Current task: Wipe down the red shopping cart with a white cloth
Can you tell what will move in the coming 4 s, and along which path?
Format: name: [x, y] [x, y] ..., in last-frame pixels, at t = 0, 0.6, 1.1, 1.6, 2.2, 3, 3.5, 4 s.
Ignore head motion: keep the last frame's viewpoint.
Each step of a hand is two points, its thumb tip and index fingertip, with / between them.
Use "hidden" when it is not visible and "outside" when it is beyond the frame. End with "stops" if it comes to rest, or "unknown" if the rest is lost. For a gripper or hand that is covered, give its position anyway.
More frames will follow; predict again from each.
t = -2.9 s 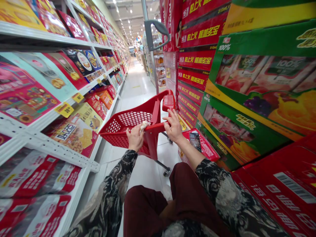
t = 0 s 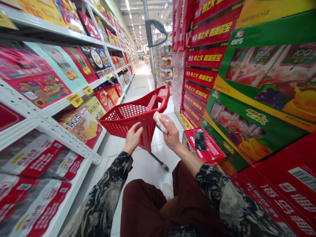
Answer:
white cloth: [159, 120] [153, 109] [149, 116] [150, 122] [150, 126] [152, 130] [153, 130] [156, 112]
left hand: [144, 128]/[143, 123] [133, 125]/[135, 115] [139, 127]/[142, 115] [139, 128]/[142, 115] [141, 129]/[145, 115] [143, 130]/[148, 116] stops
right hand: [164, 126]/[159, 118] [153, 118]/[146, 115] [149, 127]/[145, 125] [152, 133]/[146, 131] [152, 136]/[148, 135] [155, 139]/[150, 138] [156, 138]/[151, 138] [153, 124]/[147, 120]

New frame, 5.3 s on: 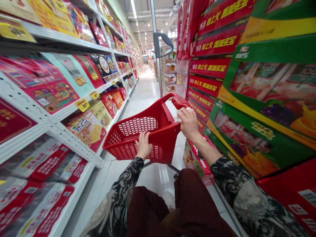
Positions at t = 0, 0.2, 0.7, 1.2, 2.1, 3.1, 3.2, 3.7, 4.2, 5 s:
red shopping cart: [147, 132] [145, 130] [144, 130] [142, 131] [141, 130] [143, 130] [142, 127] [142, 127] [142, 127] [131, 126]
white cloth: [184, 110] [170, 120] [160, 132] [153, 129] [153, 141] [160, 130] [158, 133] [151, 133] [146, 131] [157, 121]
left hand: [148, 144]/[149, 133] [149, 144]/[150, 132] [145, 144]/[148, 131] [138, 148]/[142, 134] [136, 148]/[142, 135] [148, 138]/[147, 128] [153, 134]/[152, 126] [154, 129]/[149, 125] [154, 131]/[148, 125] [159, 126]/[158, 118]
right hand: [179, 119]/[175, 115] [165, 129]/[160, 126] [163, 142]/[156, 140] [154, 139]/[148, 136] [155, 150]/[150, 148] [164, 133]/[163, 126] [162, 132]/[161, 127] [156, 129]/[156, 130] [152, 129]/[153, 129] [162, 124]/[160, 121]

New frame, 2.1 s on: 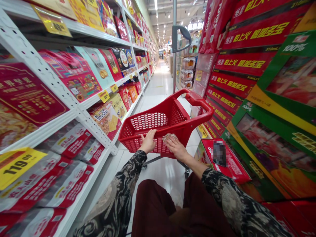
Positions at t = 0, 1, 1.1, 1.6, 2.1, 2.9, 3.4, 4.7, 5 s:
red shopping cart: [161, 126] [167, 126] [168, 124] [168, 124] [168, 124] [155, 122] [160, 122] [157, 126] [156, 128]
white cloth: [168, 138] [179, 128] [176, 131] [170, 130] [165, 128] [176, 119] [159, 123] [152, 133] [150, 136]
left hand: [152, 143]/[158, 130] [166, 134]/[165, 125] [172, 131]/[171, 123] [174, 127]/[168, 121] [174, 129]/[167, 122] [177, 124]/[176, 115] [162, 127]/[161, 122] [151, 138]/[152, 130] [147, 141]/[150, 133]
right hand: [170, 147]/[165, 145] [184, 132]/[183, 124] [182, 131]/[180, 125] [176, 127]/[175, 128] [171, 126]/[172, 126] [181, 122]/[179, 119] [179, 119]/[178, 114] [180, 132]/[177, 125] [176, 135]/[172, 128]

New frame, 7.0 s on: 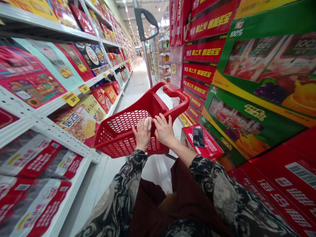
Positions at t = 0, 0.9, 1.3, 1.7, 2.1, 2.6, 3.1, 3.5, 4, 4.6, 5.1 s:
white cloth: [149, 124] [131, 131] [138, 130] [134, 130] [124, 134] [130, 133] [134, 135] [121, 150] [107, 161] [102, 143] [107, 162]
left hand: [147, 129]/[147, 120] [131, 136]/[130, 127] [135, 136]/[136, 127] [133, 135]/[132, 126] [124, 140]/[123, 130] [129, 138]/[127, 129] [138, 140]/[131, 128] [124, 145]/[123, 142] [108, 159]/[112, 159] [93, 140]/[98, 137] [93, 141]/[99, 138]
right hand: [156, 129]/[153, 119] [158, 129]/[153, 119] [159, 128]/[155, 119] [157, 128]/[154, 118] [159, 127]/[155, 118] [158, 127]/[156, 117] [132, 138]/[132, 129] [127, 147]/[124, 138] [115, 162]/[104, 158] [99, 152]/[93, 153] [111, 160]/[104, 161]

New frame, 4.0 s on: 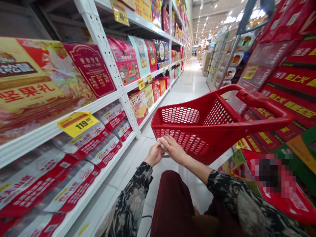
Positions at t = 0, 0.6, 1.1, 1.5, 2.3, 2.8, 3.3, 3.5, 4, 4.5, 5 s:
white cloth: [162, 145] [159, 127] [158, 144] [174, 125] [167, 136] [175, 129] [176, 125] [177, 129] [188, 125] [191, 130] [198, 137]
left hand: [163, 144]/[166, 145] [156, 122]/[158, 121] [156, 122]/[158, 122] [157, 133]/[161, 126] [158, 136]/[164, 125] [162, 137]/[168, 126] [162, 134]/[167, 125] [160, 135]/[167, 125] [173, 133]/[177, 123] [177, 135]/[180, 124] [185, 135]/[189, 124]
right hand: [167, 149]/[160, 141] [155, 134]/[151, 132] [162, 144]/[156, 143] [175, 125]/[171, 121] [167, 144]/[163, 142] [177, 137]/[171, 134] [179, 133]/[173, 129] [178, 137]/[173, 134] [189, 132]/[183, 128] [194, 139]/[188, 135] [200, 142]/[194, 138]

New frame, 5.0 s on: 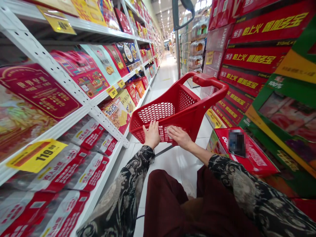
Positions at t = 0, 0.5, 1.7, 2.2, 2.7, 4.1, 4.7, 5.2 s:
white cloth: [170, 131] [184, 125] [169, 122] [156, 120] [156, 134] [132, 132] [137, 133] [149, 135]
left hand: [157, 133]/[159, 121] [162, 132]/[165, 119] [151, 136]/[153, 123] [144, 137]/[141, 126] [142, 138]/[143, 126] [128, 142]/[133, 130] [129, 139]/[134, 131] [136, 136]/[139, 127]
right hand: [173, 135]/[167, 133] [187, 130]/[181, 128] [171, 130]/[165, 127] [160, 129]/[153, 126] [159, 139]/[153, 137] [138, 141]/[132, 139] [142, 140]/[136, 139] [152, 140]/[147, 139]

